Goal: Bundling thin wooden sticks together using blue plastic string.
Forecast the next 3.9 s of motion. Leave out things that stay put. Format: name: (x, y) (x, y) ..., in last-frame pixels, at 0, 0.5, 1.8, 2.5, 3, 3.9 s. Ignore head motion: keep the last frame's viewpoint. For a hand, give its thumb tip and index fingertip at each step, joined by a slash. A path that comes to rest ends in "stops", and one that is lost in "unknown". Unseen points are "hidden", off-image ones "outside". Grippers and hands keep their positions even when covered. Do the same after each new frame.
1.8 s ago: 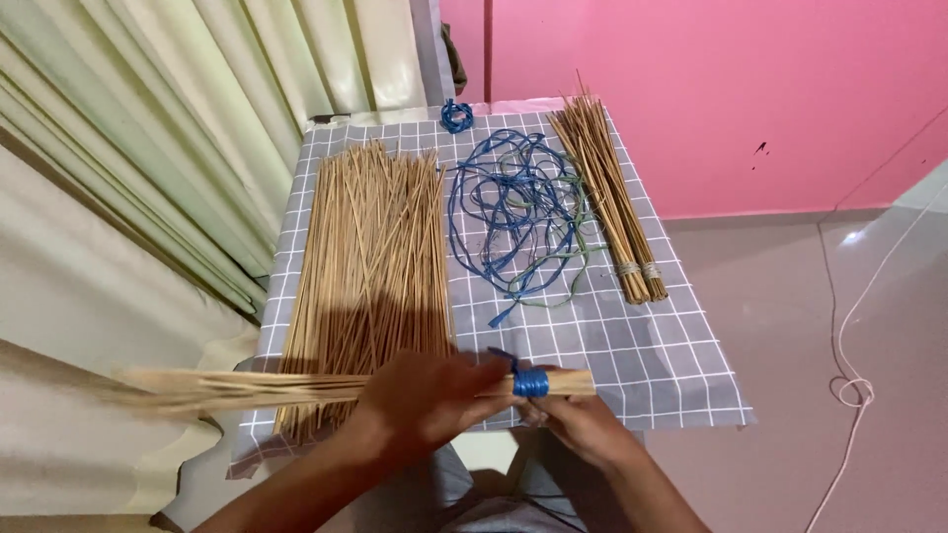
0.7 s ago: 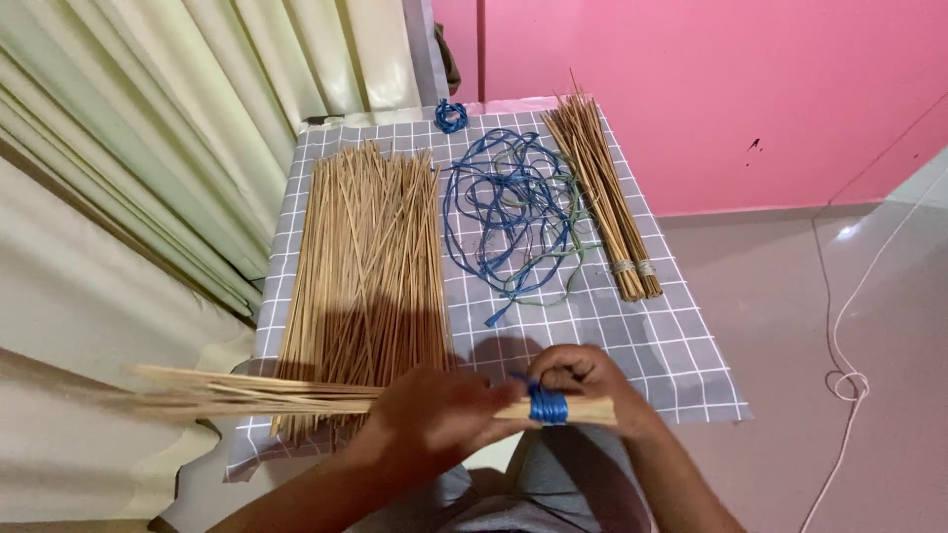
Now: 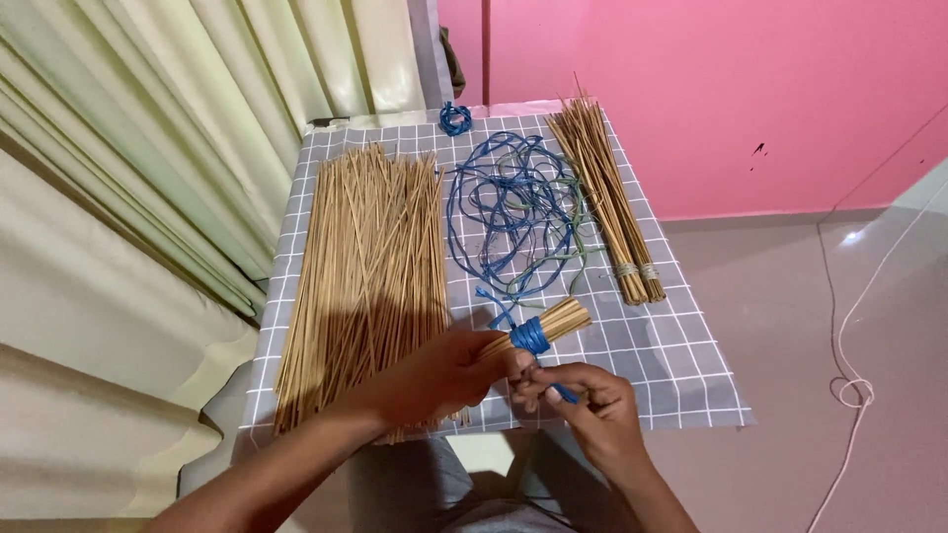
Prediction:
bundle of thin wooden sticks with blue binding: (400, 397) (396, 432) (391, 422) (393, 427) (364, 372) (388, 360)
short blue plastic string: (530, 339) (538, 360) (543, 367) (530, 389) (539, 333) (542, 345)
left hand: (524, 355)/(507, 396) (526, 378)/(521, 416) (527, 398)/(507, 416) (528, 357)/(527, 369) (538, 347)/(526, 350) (535, 326)/(533, 323)
right hand: (549, 398)/(538, 379) (552, 395)/(526, 382) (558, 392)/(526, 380) (543, 413)/(515, 404) (552, 369)/(538, 358) (550, 337)/(546, 326)

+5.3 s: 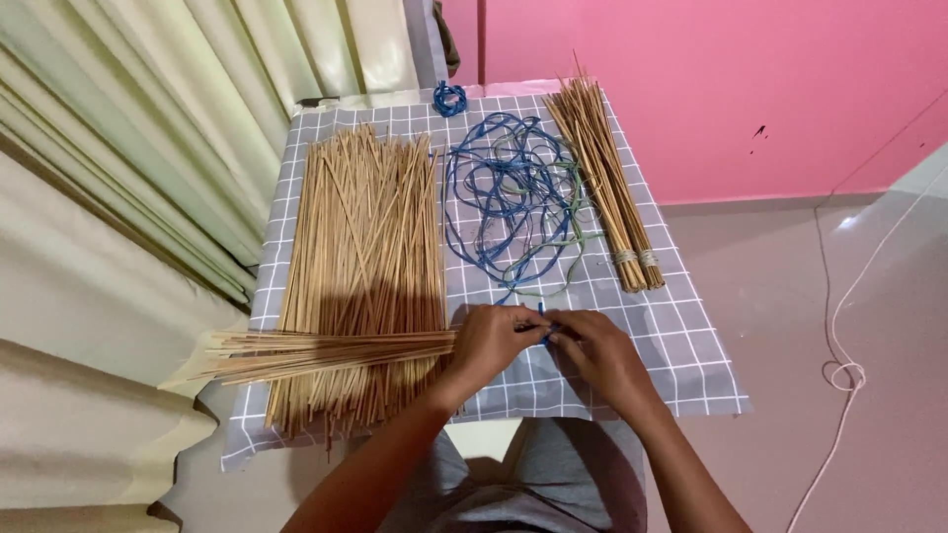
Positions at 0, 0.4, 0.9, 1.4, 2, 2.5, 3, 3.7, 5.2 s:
left hand: (541, 333)/(545, 323) (541, 333)/(547, 324) (534, 336)/(549, 319) (521, 321)/(539, 310) (538, 322)/(541, 322) (540, 327)/(542, 324) stops
right hand: (558, 340)/(551, 317) (555, 332)/(556, 328) (558, 329)/(558, 327) (557, 329)/(556, 328) (559, 329)/(549, 317) (558, 325)/(556, 320) (558, 336)/(552, 323) (549, 340)/(551, 332) (549, 348)/(550, 346)

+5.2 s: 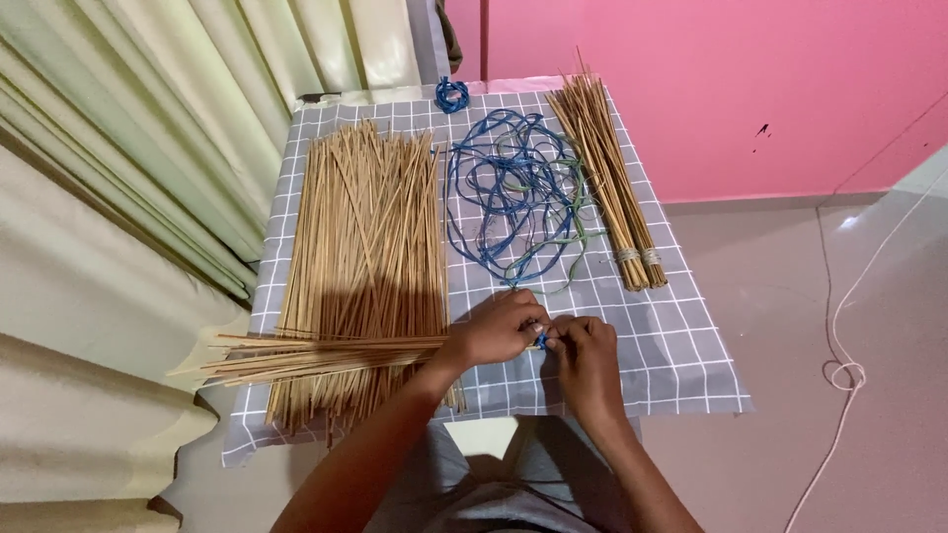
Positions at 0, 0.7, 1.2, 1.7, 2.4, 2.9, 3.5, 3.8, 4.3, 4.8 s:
bundle of thin wooden sticks with blue binding: (388, 352) (386, 351) (385, 354) (384, 350) (383, 349) (364, 351) (332, 306) (339, 295) (323, 293) (338, 321)
short blue plastic string: (541, 341) hidden hidden (541, 336) (544, 335) (557, 307) (526, 282) (518, 287) (517, 277) (525, 287)
left hand: (539, 326)/(539, 330) (533, 333)/(534, 340) (542, 330)/(541, 325) (535, 319)/(530, 322) (542, 327)/(519, 336) (531, 303)/(532, 303) (501, 275)/(495, 278) (491, 261)/(483, 263) (501, 248)/(488, 250) (522, 272)/(509, 281)
right hand: (549, 344)/(550, 342) (544, 350)/(532, 332) (548, 345)/(541, 333) (541, 365)/(542, 346) (539, 361)/(542, 344) (546, 342)/(553, 322) (520, 311)/(523, 316) (513, 311)/(509, 320) (520, 313)/(523, 310) (528, 305)/(521, 291)

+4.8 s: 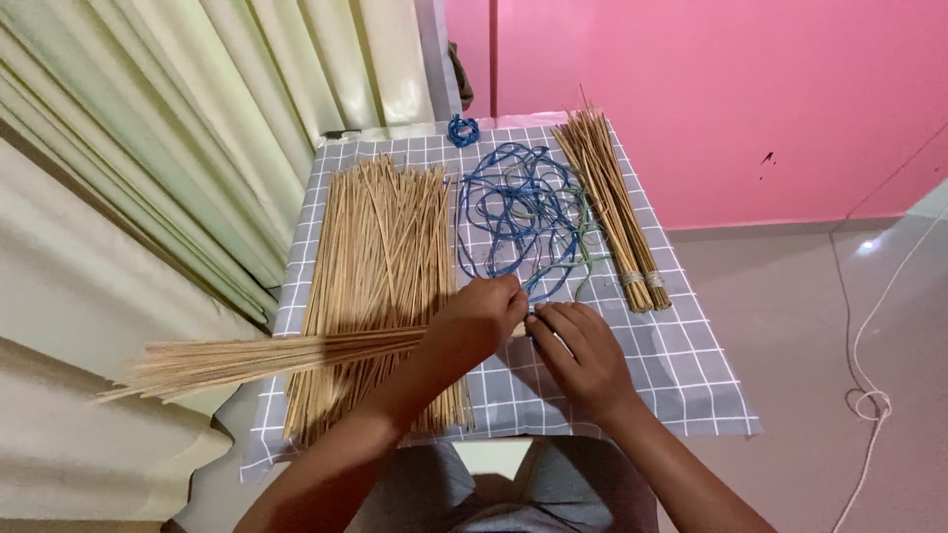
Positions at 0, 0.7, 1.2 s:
bundle of thin wooden sticks with blue binding: (353, 348) (636, 135) (622, 182)
short blue plastic string: (530, 314) (689, 257) (673, 252)
left hand: (528, 300)/(515, 308) (595, 279)/(597, 274) (583, 269)/(574, 258)
right hand: (533, 332)/(526, 318) (669, 262)/(689, 255) (661, 258)/(671, 265)

